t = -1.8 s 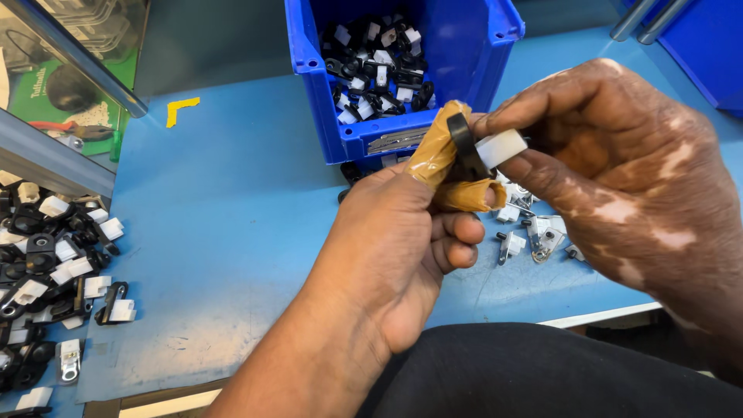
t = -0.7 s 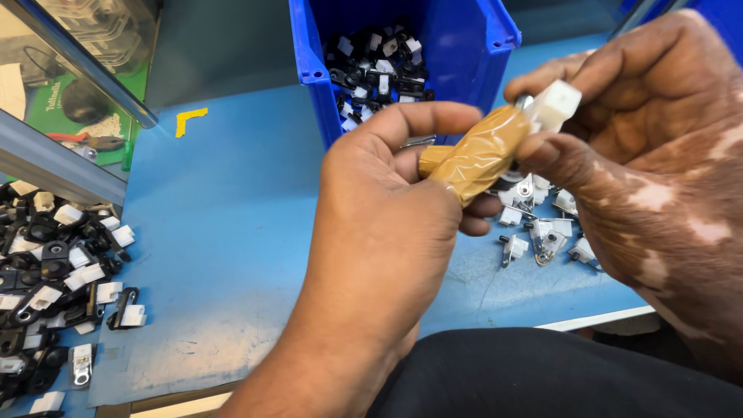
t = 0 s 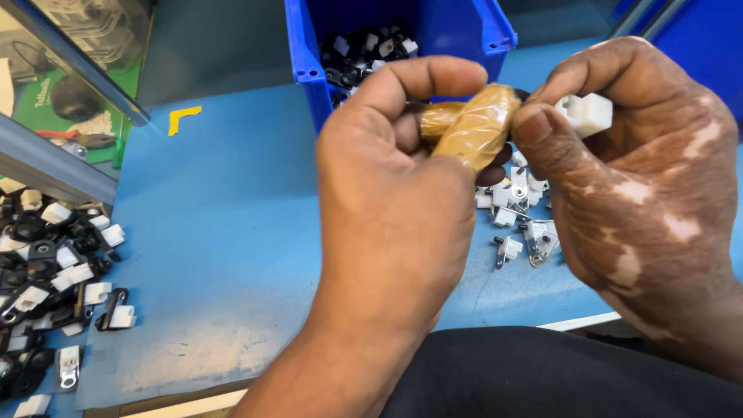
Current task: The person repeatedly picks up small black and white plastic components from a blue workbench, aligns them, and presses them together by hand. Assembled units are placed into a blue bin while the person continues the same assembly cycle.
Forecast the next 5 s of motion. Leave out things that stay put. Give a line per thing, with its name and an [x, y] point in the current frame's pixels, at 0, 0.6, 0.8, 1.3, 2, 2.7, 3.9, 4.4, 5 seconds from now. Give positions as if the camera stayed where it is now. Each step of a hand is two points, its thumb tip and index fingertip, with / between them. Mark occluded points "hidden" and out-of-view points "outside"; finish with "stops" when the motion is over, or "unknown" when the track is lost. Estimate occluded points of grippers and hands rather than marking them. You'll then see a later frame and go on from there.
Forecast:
black oval rubber cover: [520, 98] [548, 87] [530, 94] [510, 98] [406, 181] [445, 170] hidden hidden hidden
white connector with metal tab: [585, 114] [535, 140] [552, 113] [526, 139] [428, 208] [467, 176] hidden hidden hidden
black oval rubber cover: hidden hidden hidden hidden hidden hidden [339, 227] [430, 171] [495, 163]
white connector with metal tab: hidden hidden hidden hidden hidden hidden [422, 214] [451, 146] [494, 114]
left hand: [490, 114]/[474, 73] [512, 110]/[498, 54] [471, 114]/[475, 78] [474, 158]/[478, 157] [360, 268]/[395, 251] [417, 189]/[425, 181] [343, 249]/[337, 227] [399, 160]/[429, 177] [451, 155]/[464, 111]
right hand: [514, 92]/[529, 81] [492, 173]/[571, 104] [528, 164]/[593, 97] [490, 174]/[549, 112] [404, 239]/[428, 182] [450, 205]/[478, 152] [435, 220]/[431, 203] [469, 167]/[472, 131] [498, 126]/[493, 99]

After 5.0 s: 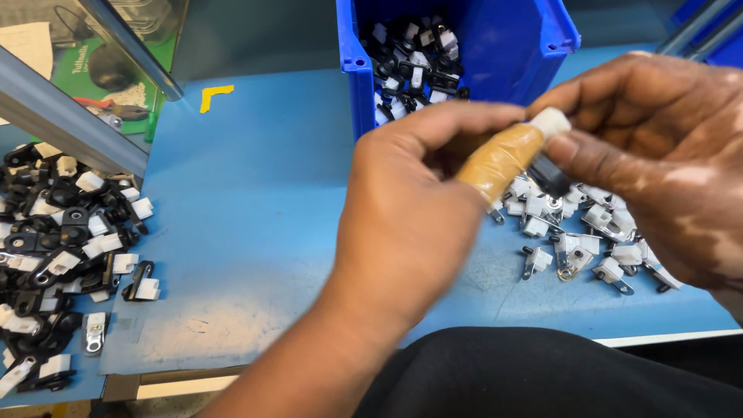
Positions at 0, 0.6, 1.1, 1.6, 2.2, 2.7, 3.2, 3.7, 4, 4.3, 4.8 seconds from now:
black oval rubber cover: [548, 174] [539, 188] [547, 159] [559, 119] [514, 157] [552, 127] [542, 135] [463, 39] hidden hidden hidden
white connector with metal tab: [549, 124] [567, 143] [639, 112] [644, 103] [532, 158] [565, 143] [558, 145] [475, 30] hidden hidden hidden
black oval rubber cover: hidden hidden hidden hidden hidden hidden hidden [411, 277] [423, 232] [429, 215] [474, 152]
white connector with metal tab: hidden hidden hidden hidden hidden hidden hidden [452, 211] [474, 204] [507, 193] [525, 173]
left hand: [506, 162]/[523, 119] [526, 144]/[536, 115] [539, 155]/[542, 114] [534, 105]/[522, 63] [477, 161]/[488, 90] [514, 146]/[519, 81] [455, 89]/[503, 104] [429, 283]/[418, 249] [430, 245]/[418, 226] [411, 215]/[431, 189] [453, 152]/[488, 174]
right hand: [553, 137]/[550, 108] [571, 167]/[593, 131] [598, 132]/[634, 100] [579, 93]/[565, 79] [538, 190]/[553, 152] [544, 188]/[594, 133] [532, 186]/[601, 79] [537, 181]/[537, 115] [461, 219]/[454, 197] [521, 170]/[499, 180] [526, 186]/[521, 149]

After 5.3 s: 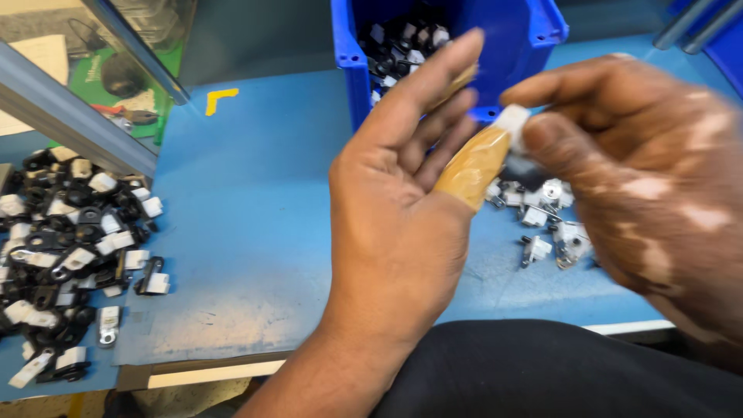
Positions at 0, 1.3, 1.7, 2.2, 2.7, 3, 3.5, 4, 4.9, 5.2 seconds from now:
black oval rubber cover: [520, 166] [509, 171] [501, 156] [513, 161] [525, 87] [538, 80] [558, 70] [553, 45] [599, 11] outside
white connector with metal tab: [511, 124] [538, 138] [521, 121] [524, 122] [548, 75] [541, 67] [587, 59] [636, 2] [646, 47] [696, 40]
left hand: [508, 141]/[483, 29] [502, 117]/[517, 106] [477, 161]/[476, 94] [486, 143]/[494, 93] [523, 120]/[514, 55] [464, 159]/[470, 89] [540, 85]/[534, 78] [503, 72]/[504, 57] [566, 71]/[554, 32] [587, 66]/[586, 34]
right hand: [534, 131]/[523, 106] [528, 141]/[541, 100] [532, 154]/[533, 94] [527, 135]/[522, 95] [556, 94]/[542, 57] [519, 122]/[547, 52] [544, 100]/[597, 45] [584, 79]/[594, 52] [589, 100]/[615, 62] [624, 112]/[677, 53]

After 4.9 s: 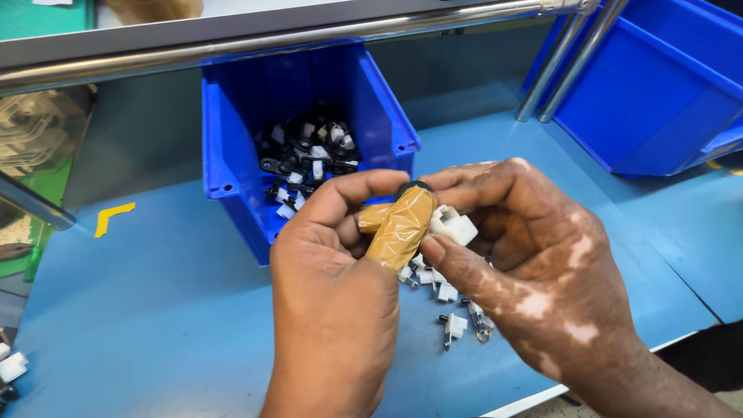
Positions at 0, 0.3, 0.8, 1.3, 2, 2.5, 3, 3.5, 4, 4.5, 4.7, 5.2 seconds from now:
black oval rubber cover: [418, 192] [436, 181] [460, 180] [490, 155] [431, 183] [428, 181] [368, 231] [232, 313] [123, 378] stops
white connector with metal tab: [453, 226] [472, 224] [457, 224] [483, 225] [437, 206] [440, 199] [373, 232] [239, 377] [109, 373] stops
black oval rubber cover: hidden hidden hidden hidden hidden hidden hidden [287, 375] [294, 360] [339, 354] [344, 335] [365, 331]
white connector with metal tab: hidden hidden hidden hidden hidden hidden hidden [344, 299] [344, 299] [358, 324] [355, 330] [363, 340]
left hand: [418, 216]/[404, 180] [434, 208]/[431, 177] [434, 168]/[435, 154] [448, 157]/[435, 117] [394, 160]/[397, 136] [361, 240]/[383, 213] [245, 346]/[290, 292] outside/[206, 413] [297, 394]/[307, 364] [306, 332]/[335, 332] [310, 316]/[350, 328] [333, 319]/[353, 326]
right hand: [434, 250]/[447, 216] [467, 251]/[490, 204] [437, 215]/[464, 170] [424, 199]/[465, 149] [414, 209]/[460, 145] [396, 294]/[433, 212] [329, 349]/[340, 258] outside/[373, 390] [366, 303]/[354, 276] [366, 336]/[362, 307] [371, 335]/[369, 300] [395, 330]/[373, 303]

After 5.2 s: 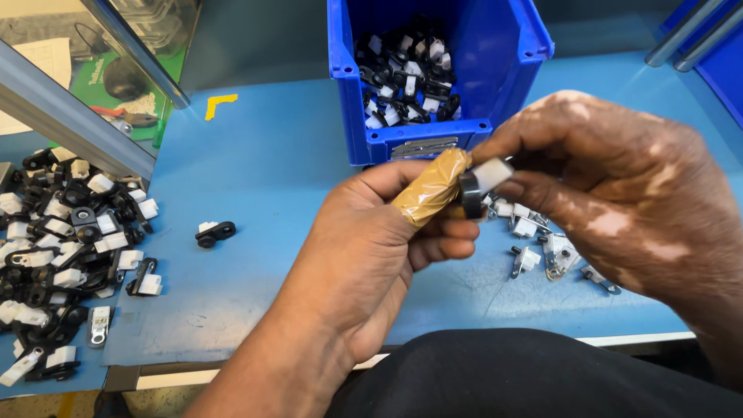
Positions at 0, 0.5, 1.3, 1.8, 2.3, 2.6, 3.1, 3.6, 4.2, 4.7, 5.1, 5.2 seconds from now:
black oval rubber cover: [471, 195] [479, 130] [546, 175] [518, 100] [486, 154] [537, 135] [586, 104] [560, 134] [304, 192] [176, 221] stops
white connector with metal tab: [492, 175] [503, 129] [598, 116] [552, 100] [566, 135] [624, 136] [622, 142] [550, 169] [326, 222] [168, 229] stops
black oval rubber cover: [370, 207] [370, 207] [370, 207] [370, 207] [370, 207] [370, 207] [370, 207] [370, 207] [370, 207] [374, 212] [387, 236] [382, 235]
white connector with metal tab: hidden hidden hidden hidden hidden hidden hidden hidden hidden hidden [500, 192] [498, 207]
left hand: [443, 175]/[458, 190] [465, 158]/[467, 100] [551, 127]/[551, 61] [444, 161]/[451, 110] [401, 145]/[417, 119] [475, 154]/[482, 112] [610, 169]/[592, 103] [575, 125]/[561, 88] [312, 219]/[313, 193] [383, 227]/[378, 203] [371, 241]/[368, 212] [372, 232]/[383, 210]
right hand: [508, 194]/[493, 162] [507, 158]/[518, 104] [577, 129]/[630, 69] [494, 136]/[545, 88] [432, 172]/[474, 144] [536, 148]/[552, 132] [659, 184]/[685, 135] [558, 194]/[620, 140] [473, 252]/[467, 202] [461, 207]/[471, 177] [494, 211]/[493, 189] [501, 216]/[490, 196]

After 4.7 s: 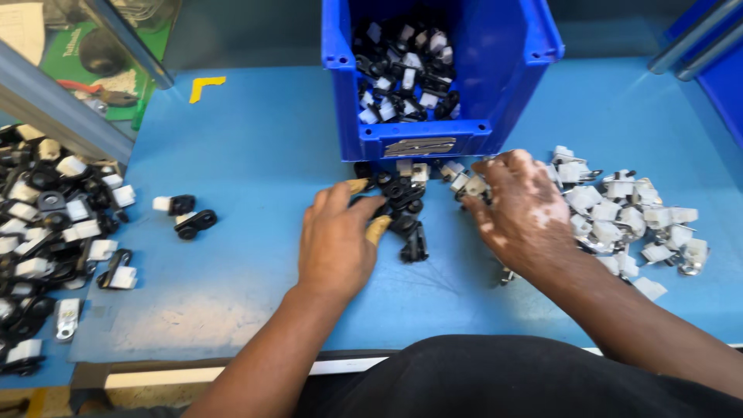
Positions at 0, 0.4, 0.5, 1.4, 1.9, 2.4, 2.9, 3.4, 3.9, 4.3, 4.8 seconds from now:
black oval rubber cover: [374, 206] [388, 232] [384, 232] [537, 229] [602, 228] [614, 239] [669, 238] [731, 238] outside outside hidden
white connector with metal tab: hidden [507, 189] [506, 207] [572, 233] [610, 195] [649, 215] [737, 247] outside outside outside [363, 256]
left hand: [383, 222]/[379, 197] [371, 237]/[368, 207] [372, 228]/[384, 204] [499, 229]/[529, 243] [610, 246]/[604, 184] [565, 227]/[562, 200] [658, 247]/[614, 188] [661, 260]/[645, 203] [729, 315]/[718, 234] outside [351, 256]/[346, 237]
right hand: [465, 203]/[476, 173] [500, 209]/[500, 186] [508, 216]/[497, 194] [585, 253]/[572, 218] [617, 230]/[605, 188] [647, 250]/[667, 198] [703, 290]/[690, 232] [736, 252]/[735, 218] outside outside [522, 311]/[511, 258]

